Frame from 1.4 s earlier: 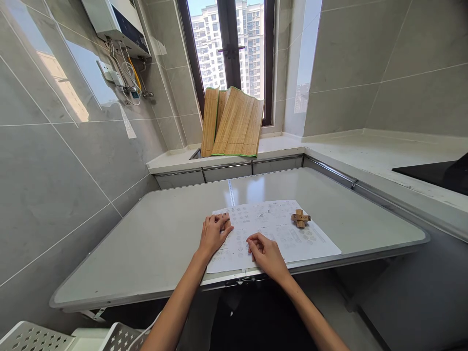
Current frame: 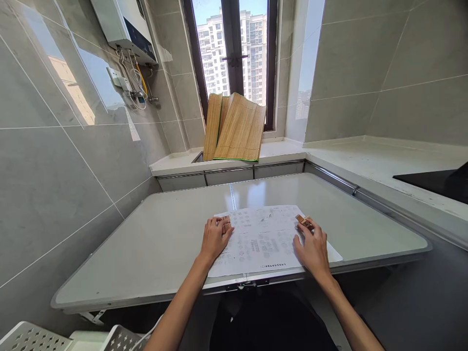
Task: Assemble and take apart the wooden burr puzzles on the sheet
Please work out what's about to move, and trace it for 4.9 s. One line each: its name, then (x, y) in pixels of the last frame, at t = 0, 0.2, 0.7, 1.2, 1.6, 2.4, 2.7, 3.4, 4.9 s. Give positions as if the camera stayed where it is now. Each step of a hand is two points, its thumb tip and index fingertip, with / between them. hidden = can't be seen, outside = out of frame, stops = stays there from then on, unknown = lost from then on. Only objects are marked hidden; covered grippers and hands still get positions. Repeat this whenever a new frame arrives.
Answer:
assembled wooden burr puzzle: (305, 223) (306, 223) (277, 220) (257, 229) (256, 231) (260, 239) (260, 239) (256, 239) (258, 236)
left hand: (231, 228)/(230, 224) (231, 228)/(231, 226) (251, 234)/(249, 225) (261, 236)/(259, 227) (261, 242)/(257, 226) (264, 252)/(266, 234) (264, 251)/(266, 235) (259, 240)/(259, 240) (266, 254)/(263, 227)
right hand: (297, 235)/(297, 225) (298, 235)/(297, 224) (286, 232)/(280, 221) (268, 238)/(262, 236) (264, 238)/(258, 240) (262, 249)/(262, 257) (262, 249)/(261, 256) (265, 239)/(262, 242) (265, 243)/(265, 238)

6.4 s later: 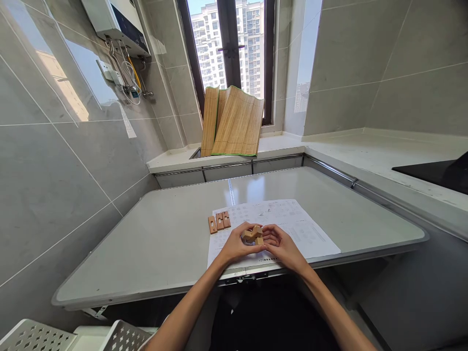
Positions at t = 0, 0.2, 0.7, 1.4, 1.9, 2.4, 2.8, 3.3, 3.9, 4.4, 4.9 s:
assembled wooden burr puzzle: (253, 235) (253, 235) (251, 229) (241, 222) (246, 226) (254, 243) stops
left hand: (267, 248)/(263, 230) (264, 242)/(263, 227) (256, 228)/(258, 223) (244, 217)/(252, 222) (242, 216)/(255, 228) (256, 228)/(256, 249) (256, 229)/(257, 249) (256, 229)/(259, 251) (258, 231)/(258, 243) (259, 233)/(252, 241) (259, 232)/(251, 241)
right hand: (259, 243)/(262, 232) (259, 246)/(258, 225) (260, 239)/(257, 230) (259, 242)/(261, 227) (257, 245)/(256, 232) (262, 233)/(259, 235) (261, 240)/(261, 241) (263, 241)/(261, 241) (267, 234)/(265, 239) (264, 238)/(262, 241) (261, 243)/(263, 245)

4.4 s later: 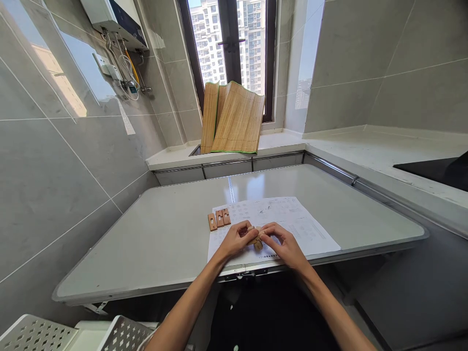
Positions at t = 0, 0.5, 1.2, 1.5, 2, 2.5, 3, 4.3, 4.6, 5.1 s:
pale notched wooden block: hidden hidden (245, 234) (248, 240) (249, 239) (250, 237) (232, 237) (215, 239) stops
pale notched wooden block: hidden hidden (256, 238) (256, 238) (256, 238) (254, 236) (237, 235) (222, 236) stops
pale notched wooden block: hidden hidden (259, 232) (268, 237) (261, 236) (260, 235) (243, 233) (229, 235) stops
left hand: (259, 230)/(251, 238) (258, 229)/(250, 238) (244, 217)/(241, 232) (249, 223)/(243, 236) (250, 225)/(243, 238) (266, 247)/(258, 225) (248, 245)/(240, 225) (205, 235)/(198, 247) (202, 244)/(193, 250) (204, 244)/(195, 249)
right hand: (264, 235)/(262, 238) (260, 240)/(262, 242) (266, 226)/(267, 227) (268, 224)/(269, 229) (259, 225)/(263, 231) (267, 224)/(266, 226) (267, 227)/(266, 230) stops

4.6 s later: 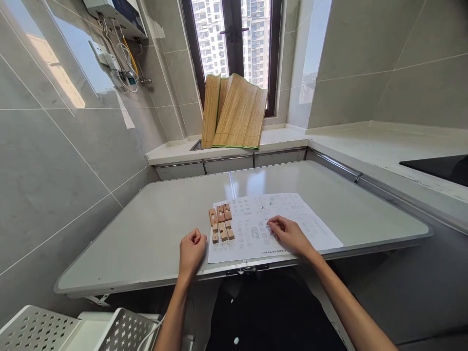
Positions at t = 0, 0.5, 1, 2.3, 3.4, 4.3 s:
flat brown slotted wooden piece: (213, 216) (213, 216) (213, 216) (213, 216) (212, 213) (251, 219)
flat brown slotted wooden piece: (220, 214) (220, 214) (220, 214) (220, 214) (221, 209) (259, 219)
flat brown slotted wooden piece: (227, 212) (227, 212) (227, 212) (227, 212) (228, 209) (266, 221)
left hand: (203, 239)/(194, 245) (204, 239)/(196, 244) (204, 239)/(196, 243) (206, 241)/(199, 246) (235, 216)/(226, 207) (275, 245)/(272, 222)

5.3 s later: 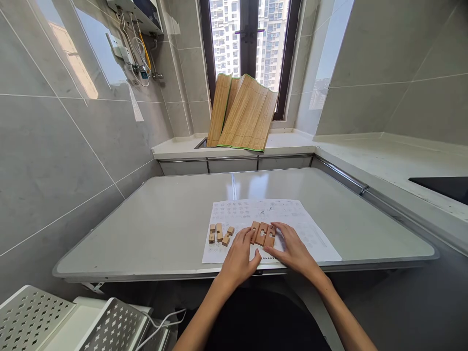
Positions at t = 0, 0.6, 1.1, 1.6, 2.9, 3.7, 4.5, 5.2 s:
flat brown slotted wooden piece: (270, 236) (276, 237) (278, 233) (273, 225) (259, 234) stops
left hand: (257, 251)/(258, 231) (253, 243)/(254, 239) (249, 241)/(251, 237) (248, 236)/(251, 235) (252, 239)/(257, 223) stops
right hand: (267, 246)/(271, 225) (271, 244)/(270, 237) (280, 238)/(282, 235) (275, 229)/(275, 233) (265, 236)/(265, 245) stops

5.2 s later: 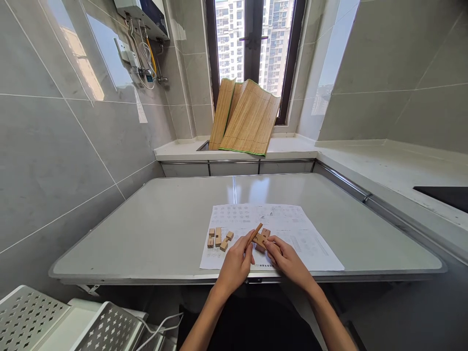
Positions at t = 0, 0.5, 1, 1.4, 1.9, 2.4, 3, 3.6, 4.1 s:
flat brown slotted wooden piece: (254, 233) (245, 229) (249, 229) (251, 229) (260, 234) (262, 237) (263, 240) (262, 239) (278, 229)
flat brown slotted wooden piece: (260, 239) (251, 237) (255, 238) (256, 238) (252, 233) (253, 233) (252, 233) (252, 233) (274, 220)
left hand: (253, 245)/(257, 229) (242, 239)/(247, 228) (247, 245)/(246, 225) (248, 245)/(251, 226) (256, 251)/(263, 230) (255, 252)/(266, 233) (256, 256)/(265, 235) (258, 254)/(266, 235) (255, 249)/(255, 234)
right hand: (266, 242)/(264, 249) (265, 244)/(263, 254) (266, 243)/(264, 256) (266, 243)/(266, 256) (265, 244)/(263, 256) (264, 246)/(266, 259) (263, 247)/(263, 258) (262, 249)/(263, 259) (278, 235)/(274, 245)

